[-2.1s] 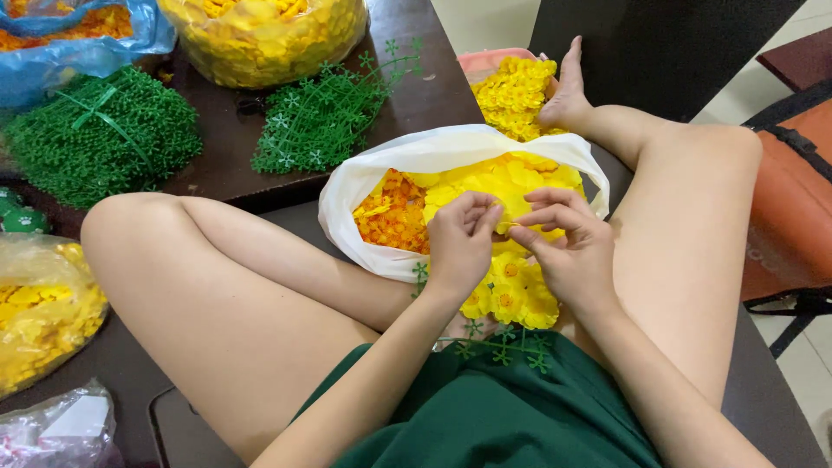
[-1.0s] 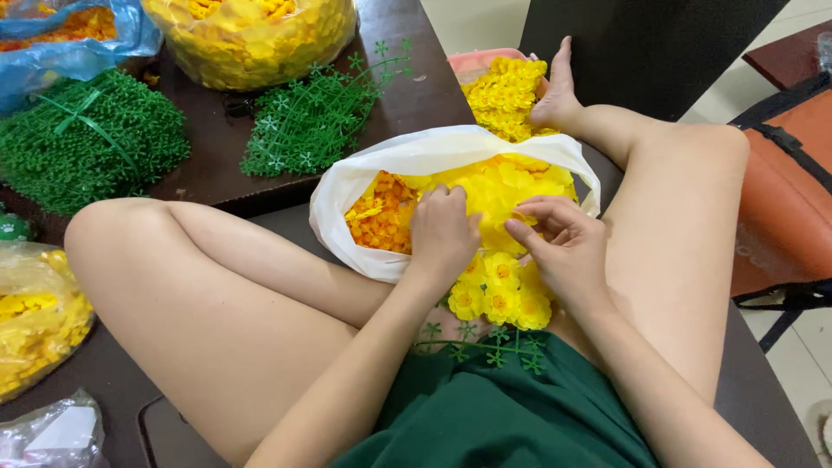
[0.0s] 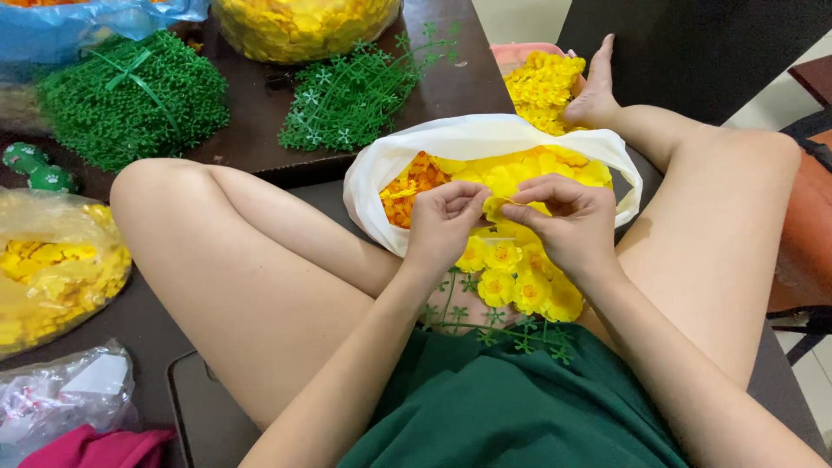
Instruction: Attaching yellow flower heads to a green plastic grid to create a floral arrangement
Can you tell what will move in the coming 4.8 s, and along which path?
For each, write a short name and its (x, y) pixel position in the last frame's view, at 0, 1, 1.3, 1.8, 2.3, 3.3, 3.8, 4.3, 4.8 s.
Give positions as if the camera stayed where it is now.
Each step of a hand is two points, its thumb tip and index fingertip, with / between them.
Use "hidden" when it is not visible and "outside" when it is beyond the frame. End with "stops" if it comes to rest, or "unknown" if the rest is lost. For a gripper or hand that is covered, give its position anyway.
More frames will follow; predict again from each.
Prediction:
green plastic grid with yellow flowers: (501, 299) (492, 295) (487, 296) (484, 294) (487, 295) (504, 292) stops
yellow flower head: (497, 207) (470, 242) (455, 246) (457, 239) (459, 238) (461, 246) (450, 240) stops
left hand: (488, 192)/(494, 191) (435, 254)/(435, 249) (442, 229)/(440, 217) (445, 229)/(449, 219) (439, 232)/(448, 215) (448, 247)/(449, 239) (388, 221)/(400, 192) (418, 199)/(402, 206) (421, 207)/(402, 220)
right hand: (502, 209)/(516, 196) (469, 247)/(474, 229) (450, 255)/(457, 246) (454, 246)/(461, 240) (457, 239)/(460, 238) (545, 197)/(549, 172) (623, 190)/(626, 198) (519, 196)/(513, 182) (442, 209)/(442, 203)

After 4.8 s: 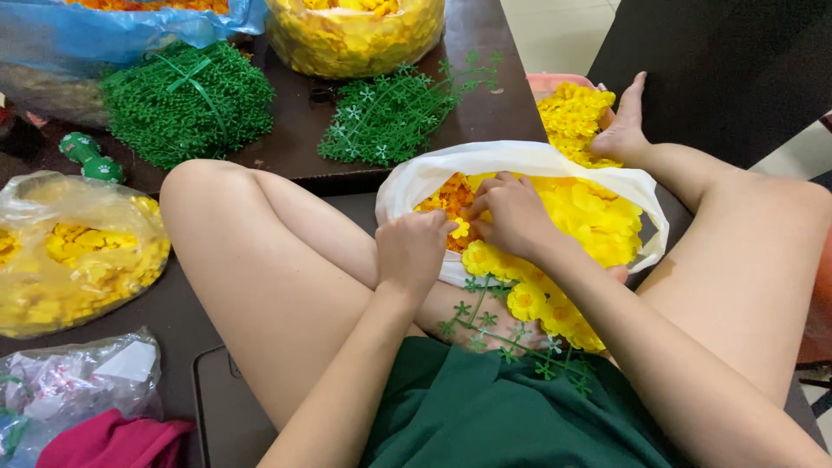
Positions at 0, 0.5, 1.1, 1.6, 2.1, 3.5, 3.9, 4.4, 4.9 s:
yellow flower head: (459, 227) (453, 218) (458, 216) (487, 220) (495, 224) (559, 223) (543, 220) (552, 216) (549, 221)
left hand: (456, 225)/(436, 236) (447, 213)/(441, 194) (461, 211)/(453, 204) (485, 210)/(482, 209) (493, 213)/(494, 214) (523, 206)/(508, 196) (532, 241)/(532, 208) (547, 211)/(538, 206) (543, 213)/(544, 210)
right hand: (474, 228)/(474, 222) (519, 184)/(519, 179) (494, 228)/(497, 202) (494, 225)/(499, 216) (499, 224)/(507, 216) (553, 227)/(559, 209) (544, 233)/(553, 222) (557, 232)/(568, 220) (556, 230)/(565, 220)

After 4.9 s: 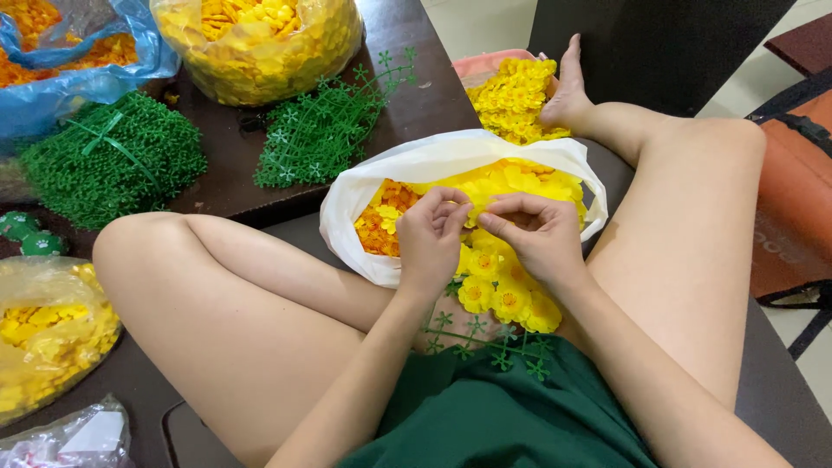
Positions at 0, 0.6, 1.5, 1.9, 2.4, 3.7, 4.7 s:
yellow flower head: (474, 212) (480, 216) (565, 181) (531, 183) (465, 209) (465, 247) (443, 258)
left hand: (465, 205)/(466, 202) (470, 207)/(477, 206) (532, 172)/(534, 170) (472, 197)/(470, 205) (457, 207)/(449, 199) (426, 290)/(405, 285) (434, 246)/(436, 246)
right hand: (484, 219)/(491, 208) (484, 217)/(492, 212) (553, 181)/(567, 166) (524, 192)/(539, 167) (465, 233)/(472, 219) (456, 262)/(465, 238) (446, 253)/(448, 265)

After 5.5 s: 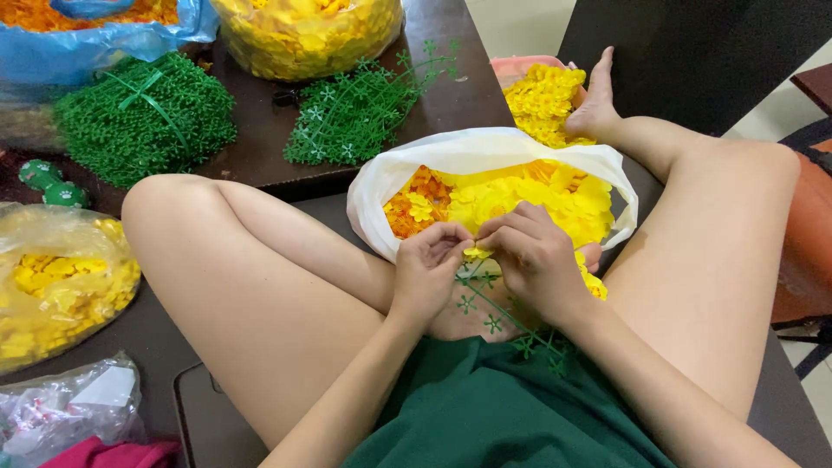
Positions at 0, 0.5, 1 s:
yellow flower head: (476, 250) (473, 251) (440, 286)
left hand: (471, 241)/(471, 237) (469, 247)/(468, 240) (405, 209)/(413, 205)
right hand: (482, 241)/(482, 251) (477, 242)/(480, 245) (445, 224)/(441, 222)

